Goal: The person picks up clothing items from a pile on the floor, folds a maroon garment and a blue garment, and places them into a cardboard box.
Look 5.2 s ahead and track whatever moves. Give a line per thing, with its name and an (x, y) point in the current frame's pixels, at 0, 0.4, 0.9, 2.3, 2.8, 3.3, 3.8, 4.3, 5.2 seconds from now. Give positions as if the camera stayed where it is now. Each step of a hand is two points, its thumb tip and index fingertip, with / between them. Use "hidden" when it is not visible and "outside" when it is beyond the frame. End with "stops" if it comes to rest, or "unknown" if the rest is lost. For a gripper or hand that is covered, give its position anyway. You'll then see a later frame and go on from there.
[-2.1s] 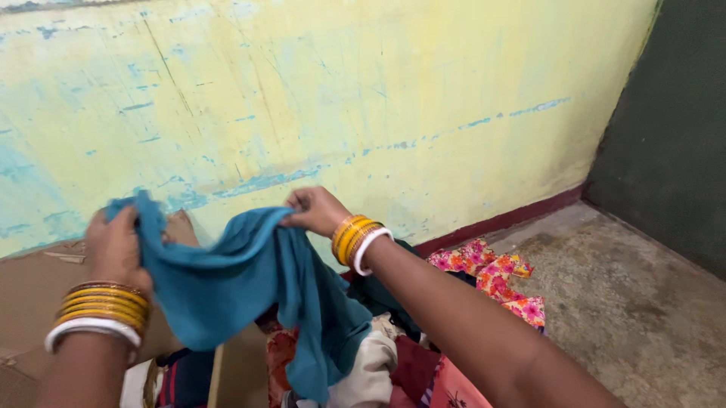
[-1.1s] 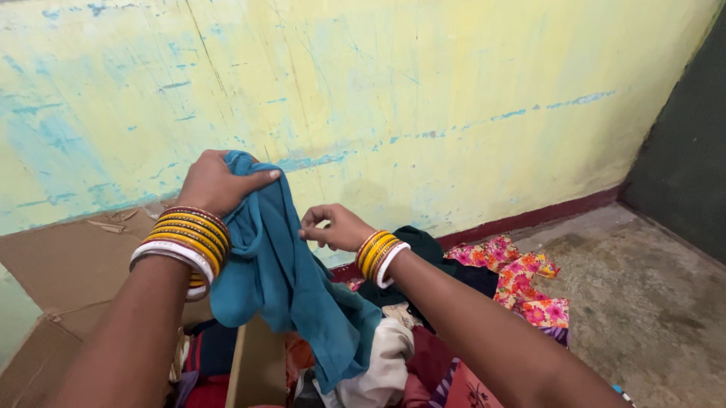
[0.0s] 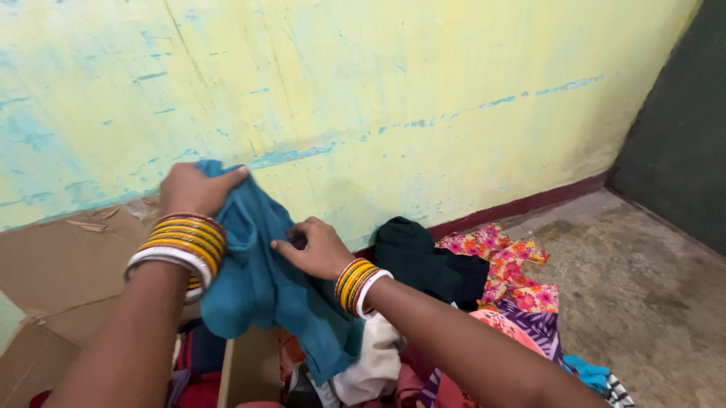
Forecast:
teal blue garment: (272, 270) (269, 263) (264, 266) (334, 271) (322, 276) (311, 262) (300, 223) (299, 246) (301, 273)
left hand: (243, 174)/(210, 180) (239, 169)/(197, 177) (240, 172)/(199, 179) (257, 227)/(266, 248) (275, 231)/(300, 237) (258, 230)/(248, 211) (237, 195)/(227, 181) (210, 186)/(213, 179) (239, 239)/(221, 226)
right hand: (278, 247)/(293, 238) (291, 246)/(297, 226) (278, 246)/(291, 235) (341, 180)/(320, 191) (333, 185)/(319, 199) (345, 180)/(333, 186) (328, 161)/(327, 156) (340, 151)/(342, 151) (317, 215)/(317, 190)

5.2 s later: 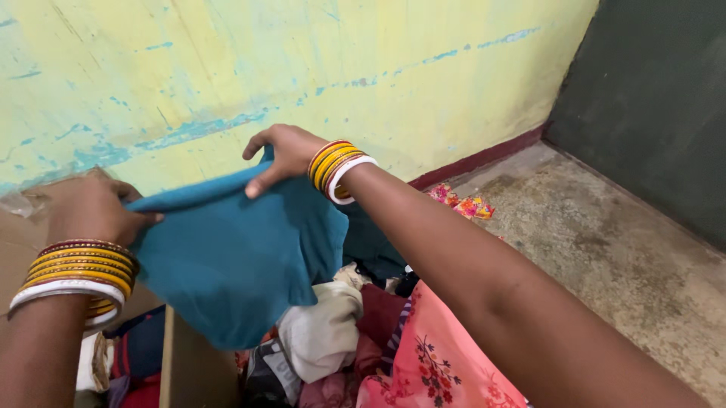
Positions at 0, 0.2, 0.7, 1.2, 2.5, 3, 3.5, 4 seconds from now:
teal blue garment: (244, 252) (236, 255) (244, 232) (242, 245) (254, 257) (246, 248) (268, 258) (258, 282)
left hand: (162, 220)/(137, 206) (147, 207)/(109, 186) (169, 181)/(151, 205) (178, 145)/(198, 155) (182, 196)/(216, 185) (172, 197)/(211, 193) (217, 210)/(236, 221) (223, 211)/(227, 234)
right hand: (254, 184)/(252, 156) (256, 180)/(264, 156) (229, 140)/(234, 128) (195, 198)/(175, 156) (208, 209)/(198, 171) (242, 194)/(243, 210) (259, 173)/(268, 160) (247, 268)/(210, 200)

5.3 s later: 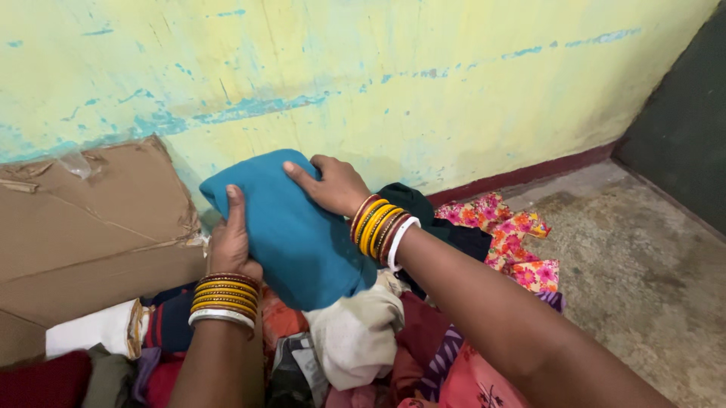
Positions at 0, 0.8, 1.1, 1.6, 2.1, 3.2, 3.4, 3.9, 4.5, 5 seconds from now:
teal blue garment: (293, 232) (298, 249) (311, 231) (242, 206) (256, 194) (280, 216) (287, 226) (288, 227) (275, 220) (253, 218)
left hand: (234, 184)/(259, 191) (225, 185)/(264, 198) (270, 203)/(284, 204) (230, 197)/(233, 190) (235, 191)/(251, 190) (245, 200)/(262, 195) (263, 203)/(271, 196) (250, 191)/(264, 197) (219, 191)/(234, 195) (203, 190)/(238, 198)
right hand: (288, 169)/(313, 176) (282, 187)/(290, 187) (285, 175)/(290, 170) (279, 173)/(302, 186) (280, 173)/(273, 176) (295, 175)/(302, 176) (286, 175)/(296, 176) (287, 178)/(318, 168) (317, 163)/(318, 175) (276, 185)/(268, 193)

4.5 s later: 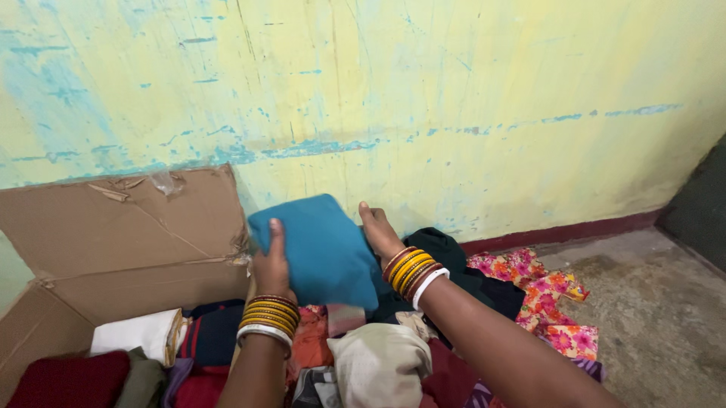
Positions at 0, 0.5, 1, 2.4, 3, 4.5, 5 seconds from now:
teal blue garment: (318, 252) (302, 247) (307, 241) (288, 269) (235, 277) (240, 373) (237, 377)
left hand: (276, 220)/(284, 225) (263, 219)/(288, 228) (288, 227)/(303, 225) (253, 235)/(277, 239) (232, 257)/(198, 240) (238, 359)/(227, 339) (231, 395)/(211, 334)
right hand: (361, 203)/(359, 213) (326, 220)/(315, 226) (334, 215)/(348, 207) (306, 229)/(293, 240) (252, 237)/(258, 231) (257, 364)/(228, 328) (255, 380)/(233, 343)

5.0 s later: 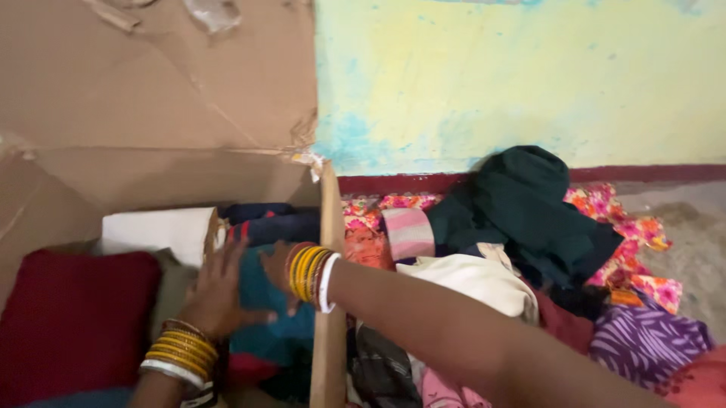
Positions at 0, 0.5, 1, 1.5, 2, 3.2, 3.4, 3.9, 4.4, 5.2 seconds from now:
purple and pink knit garment: (408, 232) (408, 232) (408, 232) (409, 237) (410, 242) (412, 241) (437, 232) (472, 222) (465, 215) (428, 168)
left hand: (265, 324)/(236, 245) (292, 327)/(250, 258) (240, 304)/(217, 256) (342, 213)/(324, 177) (416, 212)/(401, 201) (389, 202)/(388, 195) (412, 180)/(412, 163) (437, 183)/(423, 159) (429, 139)/(426, 141) (456, 242)/(439, 228)
right hand: (292, 308)/(262, 258) (293, 316)/(270, 268) (274, 281)/(272, 274) (387, 227)/(386, 212) (433, 232)/(433, 218) (411, 212)/(405, 197) (433, 190)/(431, 162) (538, 149)/(515, 100) (506, 179)/(573, 56) (510, 108)/(505, 93)

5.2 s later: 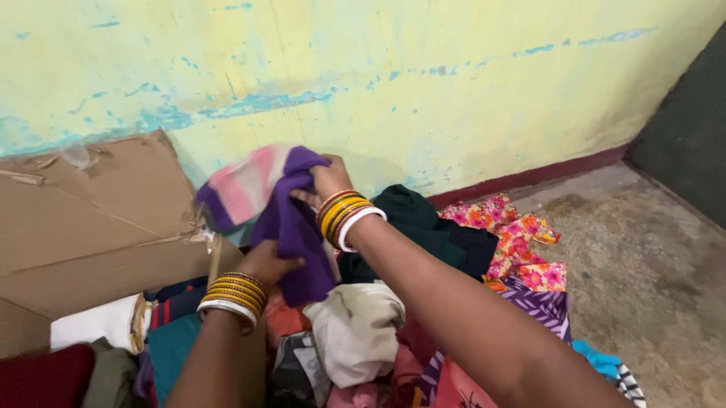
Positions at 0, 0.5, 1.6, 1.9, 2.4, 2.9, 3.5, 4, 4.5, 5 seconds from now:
purple and pink knit garment: (278, 215) (295, 262) (300, 214) (283, 213) (292, 225) (292, 252) (291, 249) (286, 213) (249, 218) (281, 227)
left hand: (307, 261)/(304, 255) (269, 217)/(267, 206) (273, 228)/(253, 203) (236, 194)/(227, 175) (250, 191)/(238, 211) (263, 211)/(265, 203) (259, 212)/(265, 195) (274, 209)/(276, 200) (203, 188)/(210, 179) (232, 190)/(251, 184)
right hand: (311, 164)/(315, 154) (276, 227)/(270, 204) (296, 170)/(310, 159) (287, 178)/(302, 134) (297, 189)/(310, 168) (289, 267)/(267, 224) (293, 228)/(281, 209) (279, 171)/(282, 135) (276, 230)/(287, 180) (286, 188)/(286, 188)

